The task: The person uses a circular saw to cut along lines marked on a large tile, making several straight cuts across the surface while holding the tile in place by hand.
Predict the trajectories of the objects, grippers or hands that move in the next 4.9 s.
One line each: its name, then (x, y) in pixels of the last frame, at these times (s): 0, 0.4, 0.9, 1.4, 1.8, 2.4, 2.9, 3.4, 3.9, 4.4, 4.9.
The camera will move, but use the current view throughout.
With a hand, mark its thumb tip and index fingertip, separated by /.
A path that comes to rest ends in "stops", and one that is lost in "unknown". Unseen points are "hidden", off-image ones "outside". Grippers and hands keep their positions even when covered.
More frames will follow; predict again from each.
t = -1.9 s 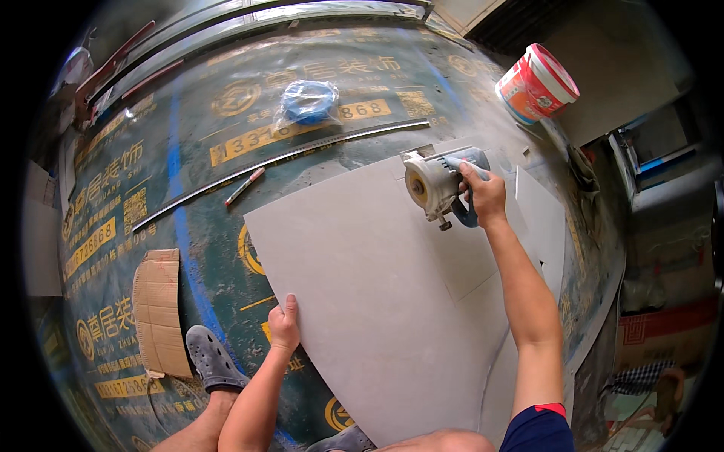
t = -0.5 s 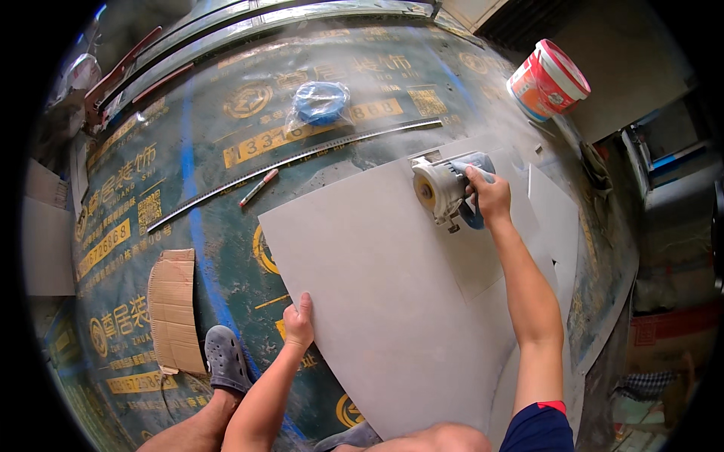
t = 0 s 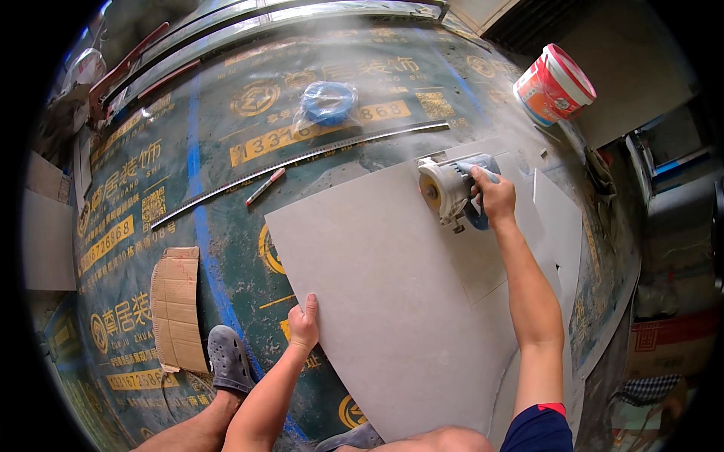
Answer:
handheld circular saw with blue handle: (456, 190) (454, 188) (454, 186) (453, 185) (455, 188) (454, 188) (454, 191) (454, 193) (458, 198) (460, 202) (463, 208)
right hand: (475, 169)/(475, 183) (473, 166)/(473, 179) (470, 163)/(472, 177) (468, 163)/(471, 177) (469, 164)/(471, 177) (469, 165)/(472, 179) (468, 166)/(471, 180) (469, 169)/(471, 181) (474, 174)/(476, 186) (477, 178)/(479, 193) (480, 183)/(481, 194)

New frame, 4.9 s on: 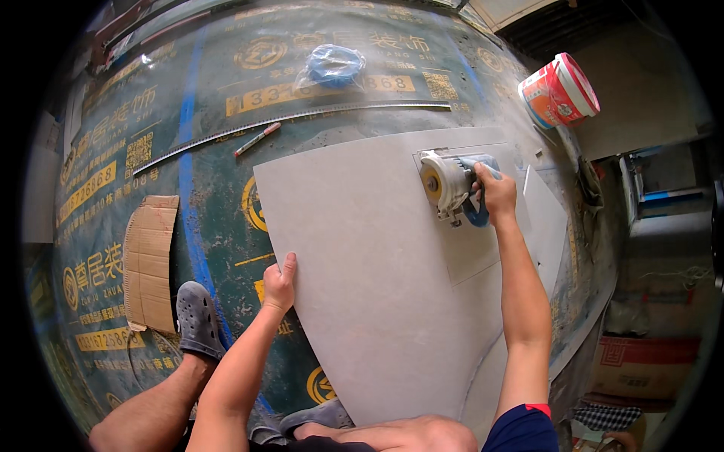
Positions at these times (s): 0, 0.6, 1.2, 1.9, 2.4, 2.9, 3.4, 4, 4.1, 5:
handheld circular saw with blue handle: (457, 186) (462, 195) (467, 205) (472, 220) (474, 233) (476, 244) (479, 252) (480, 260) stops
right hand: (478, 165)/(476, 176) (483, 173)/(482, 186) (489, 184)/(487, 198) (494, 200)/(493, 211) (500, 214)/(497, 223) (503, 226)/(500, 235) (505, 235)/(502, 244) (508, 244)/(506, 254) (508, 244)/(506, 254) (509, 252)/(506, 260)

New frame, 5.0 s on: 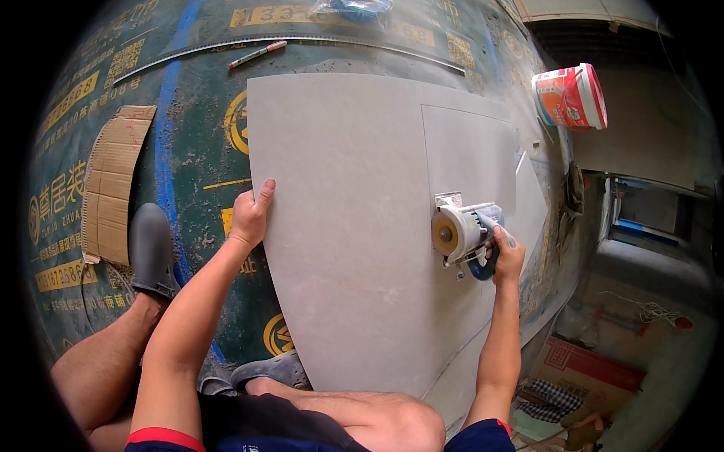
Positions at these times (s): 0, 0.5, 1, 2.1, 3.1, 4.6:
handheld circular saw with blue handle: (466, 234) (466, 235) (465, 235) (465, 235) (464, 225) (464, 211)
right hand: (498, 227)/(492, 235) (498, 230)/(491, 236) (497, 233)/(490, 237) (496, 233)/(489, 242) (497, 223)/(488, 232) (497, 203)/(488, 209)

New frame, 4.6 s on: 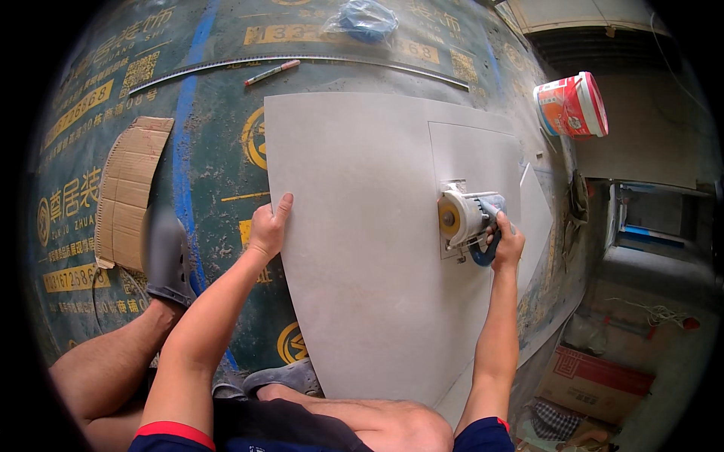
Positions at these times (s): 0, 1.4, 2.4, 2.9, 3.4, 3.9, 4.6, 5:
handheld circular saw with blue handle: (471, 221) (471, 204) (471, 188) (469, 175) (468, 151) (467, 141) (471, 144) (523, 244)
left hand: (289, 194)/(286, 217) (292, 193)/(289, 214) (295, 190)/(303, 202) (303, 216)/(314, 214) (306, 215)/(318, 214) (307, 215)/(318, 215) (308, 211)/(318, 212) (298, 207)/(311, 208)
right hand: (502, 213)/(493, 219) (503, 193)/(495, 201) (503, 178)/(496, 186) (500, 164)/(493, 173) (498, 140)/(491, 151) (495, 129)/(491, 139) (508, 134)/(500, 144) (568, 245)/(551, 254)

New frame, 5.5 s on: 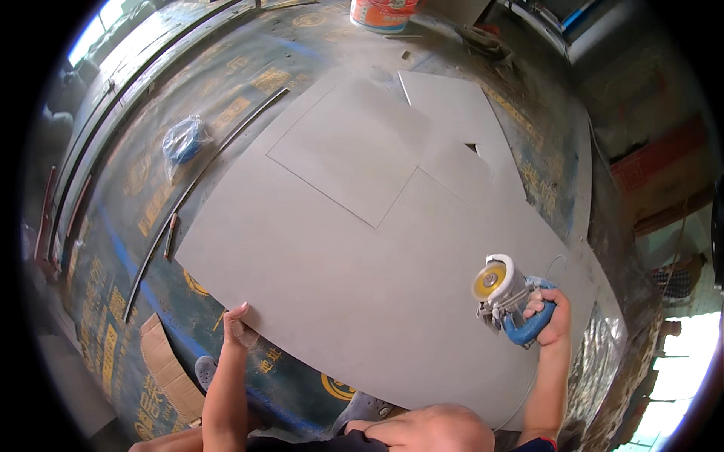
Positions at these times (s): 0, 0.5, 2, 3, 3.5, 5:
handheld circular saw with blue handle: (511, 299) (500, 316) (458, 279) (534, 393) hidden outside
left hand: (245, 303)/(256, 298) (173, 285)/(167, 297) (214, 189)/(215, 195) (256, 159)/(245, 174) (257, 156)/(248, 171) (272, 115)/(261, 105)
right hand: (547, 291)/(543, 293) (531, 308)/(524, 309) (512, 254)/(492, 264) (599, 389)/(578, 379) (550, 434)/(537, 429) outside

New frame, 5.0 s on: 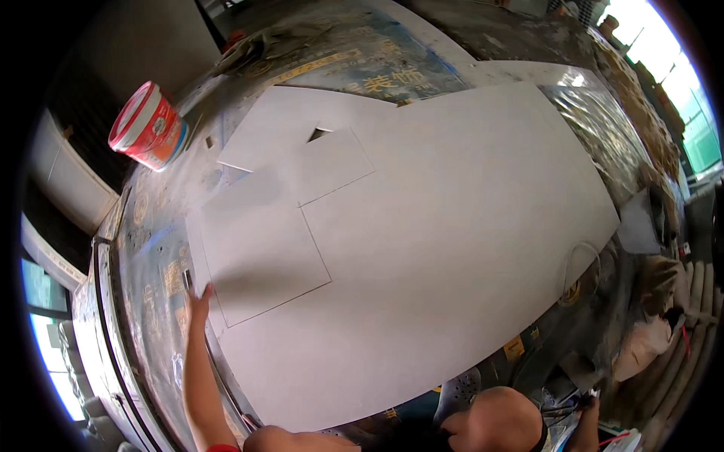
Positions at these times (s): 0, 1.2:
left hand: (210, 283)/(197, 283) (219, 297)/(200, 294)
right hand: (598, 390)/(593, 389) (256, 247)/(256, 233)

